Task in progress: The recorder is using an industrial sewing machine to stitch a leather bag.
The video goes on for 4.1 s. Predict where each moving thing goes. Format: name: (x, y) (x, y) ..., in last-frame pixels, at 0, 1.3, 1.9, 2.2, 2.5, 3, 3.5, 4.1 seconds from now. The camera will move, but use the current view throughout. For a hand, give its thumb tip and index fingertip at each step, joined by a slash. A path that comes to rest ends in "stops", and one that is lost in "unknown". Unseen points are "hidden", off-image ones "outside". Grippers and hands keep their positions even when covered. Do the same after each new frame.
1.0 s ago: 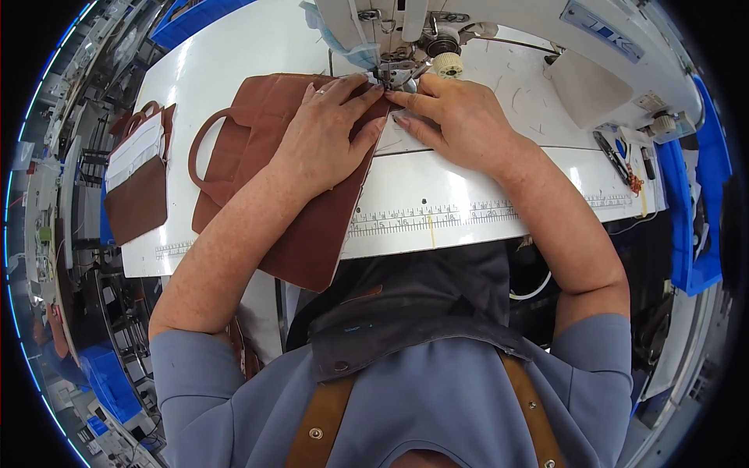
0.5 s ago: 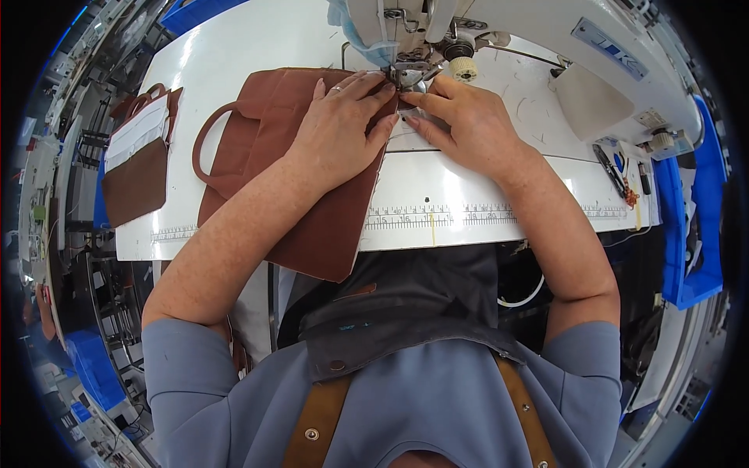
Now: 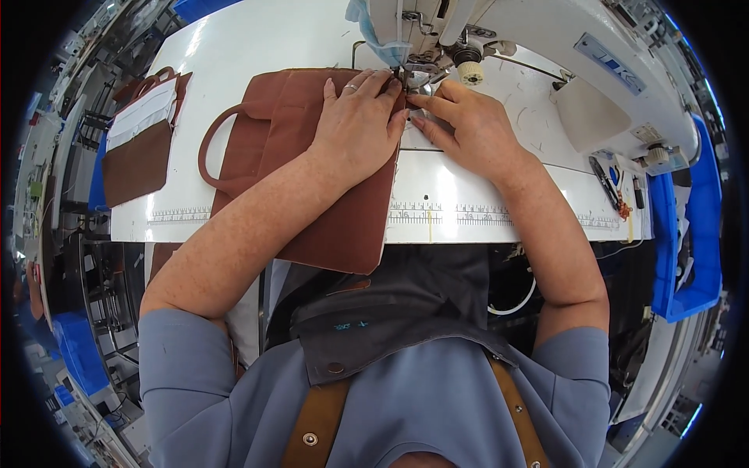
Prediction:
brown leather bag with handles: (314, 161) (327, 191) (328, 176) (317, 167) (314, 166) (319, 162) (320, 167) (327, 116)
left hand: (400, 113)/(393, 85) (378, 265)/(387, 248) (379, 272)/(392, 244) (374, 277)/(383, 246) (351, 249)/(359, 248) (309, 256)/(343, 240) (391, 210)/(405, 178) (396, 146)/(407, 121)
right hand: (420, 123)/(418, 103) (389, 258)/(393, 272) (396, 268)/(394, 280) (411, 263)/(402, 250) (398, 264)/(393, 252) (396, 272)/(396, 262) (411, 262)/(408, 257) (417, 193)/(431, 193)

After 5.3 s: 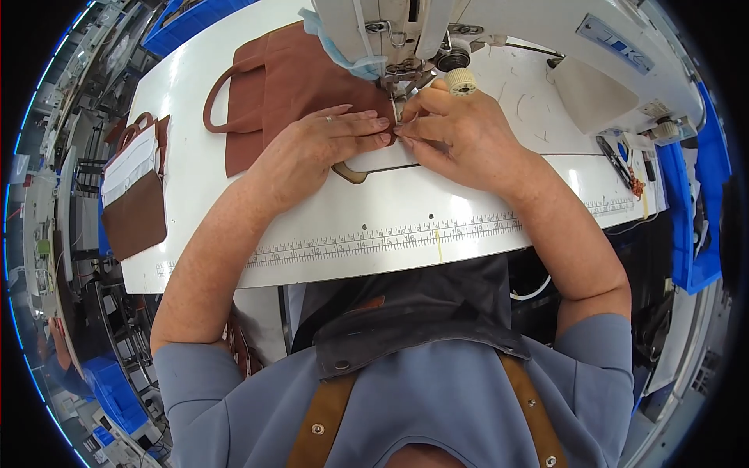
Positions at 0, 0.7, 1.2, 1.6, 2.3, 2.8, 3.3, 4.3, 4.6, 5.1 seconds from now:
brown leather bag with handles: (304, 94) (292, 94) (281, 93) (283, 94) (307, 197) (305, 142) (301, 125) (306, 126) (304, 127) (298, 120)
left hand: (341, 149)/(388, 135) (342, 118)/(382, 98) (342, 115)/(379, 93) (348, 121)/(372, 88) (371, 236)/(399, 186) (363, 162)/(388, 129) (364, 125)/(384, 107) (372, 131)/(383, 118) (384, 148)/(382, 122) (383, 137)/(383, 112)
right hand: (413, 141)/(409, 133) (414, 122)/(407, 110) (413, 124)/(408, 112) (413, 122)/(407, 109) (401, 135)/(402, 109) (414, 125)/(402, 108) (418, 122)/(407, 106) (423, 145)/(415, 137) (425, 138)/(418, 128) (420, 140)/(415, 127)

